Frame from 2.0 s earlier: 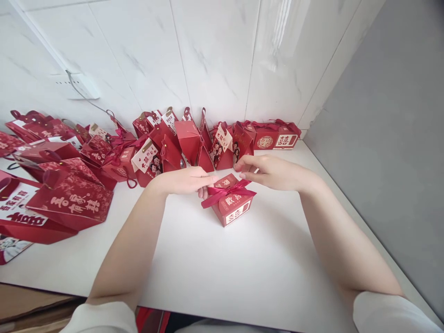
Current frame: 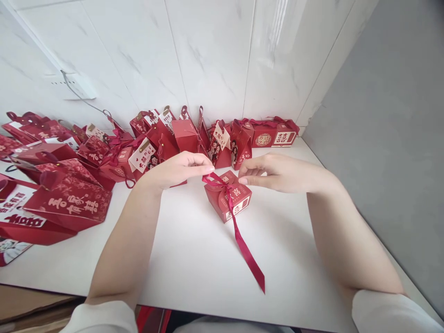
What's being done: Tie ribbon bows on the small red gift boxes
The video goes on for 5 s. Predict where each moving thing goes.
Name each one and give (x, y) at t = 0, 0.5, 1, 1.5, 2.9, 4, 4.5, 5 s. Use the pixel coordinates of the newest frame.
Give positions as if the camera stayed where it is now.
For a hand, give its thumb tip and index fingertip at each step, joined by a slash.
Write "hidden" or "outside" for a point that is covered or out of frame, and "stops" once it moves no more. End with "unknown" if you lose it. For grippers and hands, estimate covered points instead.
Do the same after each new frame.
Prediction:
small red gift box with satin ribbon: (228, 196) (224, 196) (221, 198) (203, 191) (220, 196) stops
left hand: (216, 169)/(209, 179) (200, 164)/(201, 160) (220, 180)/(217, 184) (205, 184)/(206, 179) (211, 160)/(221, 148) (194, 193)/(209, 192) (209, 193)/(211, 189) (217, 176)/(218, 178)
right hand: (242, 180)/(247, 187) (242, 174)/(232, 174) (235, 197)/(242, 195) (223, 193)/(228, 192) (246, 155)/(235, 143) (234, 180)/(232, 183) (241, 186)/(229, 186) (233, 176)/(235, 185)

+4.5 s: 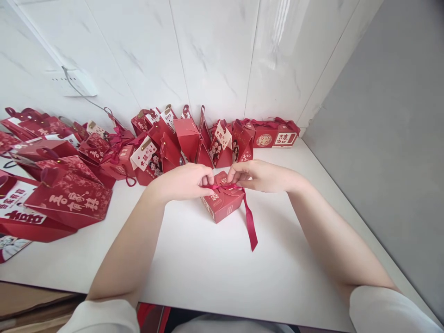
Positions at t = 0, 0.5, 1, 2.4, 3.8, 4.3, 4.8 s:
left hand: (211, 192)/(213, 188) (219, 175)/(219, 177) (221, 188)/(209, 194) (221, 188)/(212, 195) (215, 196)/(209, 204) (229, 191)/(214, 196) (225, 193)/(213, 197)
right hand: (243, 185)/(231, 185) (235, 176)/(236, 184) (234, 182)/(242, 187) (244, 186)/(236, 184) (248, 186)/(247, 191) (233, 191)/(243, 196) (238, 187)/(238, 189)

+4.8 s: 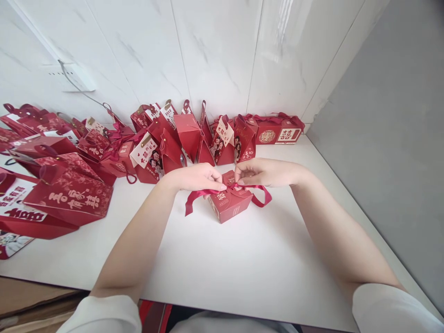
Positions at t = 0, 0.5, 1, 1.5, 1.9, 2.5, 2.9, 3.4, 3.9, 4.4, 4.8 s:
left hand: (228, 191)/(215, 195) (224, 199)/(214, 196) (229, 191)/(213, 196) (223, 194)/(208, 194) (223, 196)/(211, 196) (224, 196)/(211, 196) (231, 182)/(217, 187) (233, 185)/(219, 190) (236, 170)/(238, 174) (238, 181)/(238, 182) (241, 185)/(239, 184)
right hand: (241, 185)/(241, 187) (239, 192)/(239, 194) (241, 192)/(240, 192) (242, 182)/(244, 183) (239, 187)/(235, 187) (238, 180)/(233, 184) (243, 173)/(235, 170) (245, 176)/(246, 181) (246, 174)/(238, 174) (253, 173)/(244, 173) (251, 171)/(241, 170)

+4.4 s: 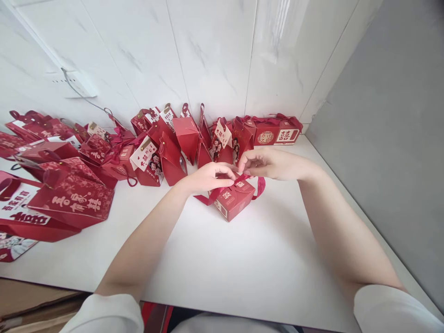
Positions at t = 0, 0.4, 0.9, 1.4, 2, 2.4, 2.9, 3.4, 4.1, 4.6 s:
small red gift box with satin ribbon: (233, 197) (233, 197) (233, 197) (227, 196) (226, 198) (235, 193) (230, 169) (231, 181) stops
left hand: (234, 183)/(236, 184) (238, 186)/(236, 186) (236, 191)/(233, 187) (219, 205)/(211, 192) (213, 200)/(204, 199) (227, 186)/(223, 199) (223, 146)/(226, 157) (222, 170)/(222, 179) (225, 178)/(228, 177) (228, 178)/(231, 177)
right hand: (249, 174)/(241, 175) (247, 173)/(238, 172) (243, 178)/(242, 185) (241, 192)/(241, 198) (241, 196)/(240, 207) (242, 185)/(240, 196) (251, 142)/(240, 153) (242, 159)/(240, 175) (238, 165)/(236, 179) (237, 165)/(236, 178)

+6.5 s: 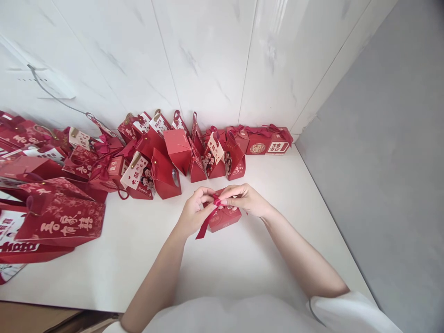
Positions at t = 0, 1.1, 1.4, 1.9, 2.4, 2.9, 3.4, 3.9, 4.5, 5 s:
left hand: (219, 201)/(215, 195) (220, 204)/(218, 200) (218, 201)/(214, 207) (217, 208)/(211, 208) (213, 207)/(212, 209) (213, 206)/(216, 210) (213, 205)/(216, 204) (213, 207)/(218, 206) stops
right hand: (223, 203)/(218, 201) (222, 203)/(225, 202) (220, 206)/(224, 206) (224, 210)/(219, 213) (225, 202)/(220, 204) (222, 203)/(220, 205) (224, 201)/(222, 202) (222, 197)/(221, 207) (224, 193)/(220, 197) (222, 197)/(220, 204)

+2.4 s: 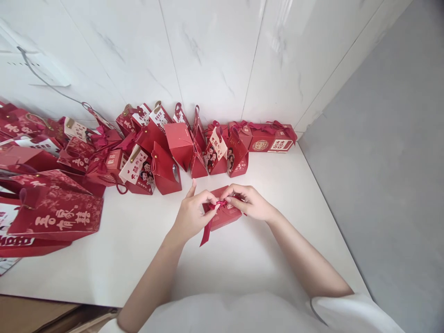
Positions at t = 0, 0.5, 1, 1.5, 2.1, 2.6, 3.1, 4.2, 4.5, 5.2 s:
left hand: (215, 204)/(214, 207) (215, 203)/(218, 207) (215, 202)/(218, 201) (214, 204)/(220, 204) (214, 204)/(219, 204) (217, 205)/(220, 205) (215, 203)/(211, 206) (206, 207)/(204, 209) (207, 204)/(202, 205) (207, 201)/(202, 198)
right hand: (228, 200)/(222, 201) (225, 200)/(222, 202) (227, 198)/(225, 199) (224, 195)/(223, 205) (227, 190)/(222, 194) (224, 195)/(222, 202) (224, 197)/(227, 202) (233, 190)/(234, 197) (233, 191)/(236, 197) (239, 181)/(235, 184)

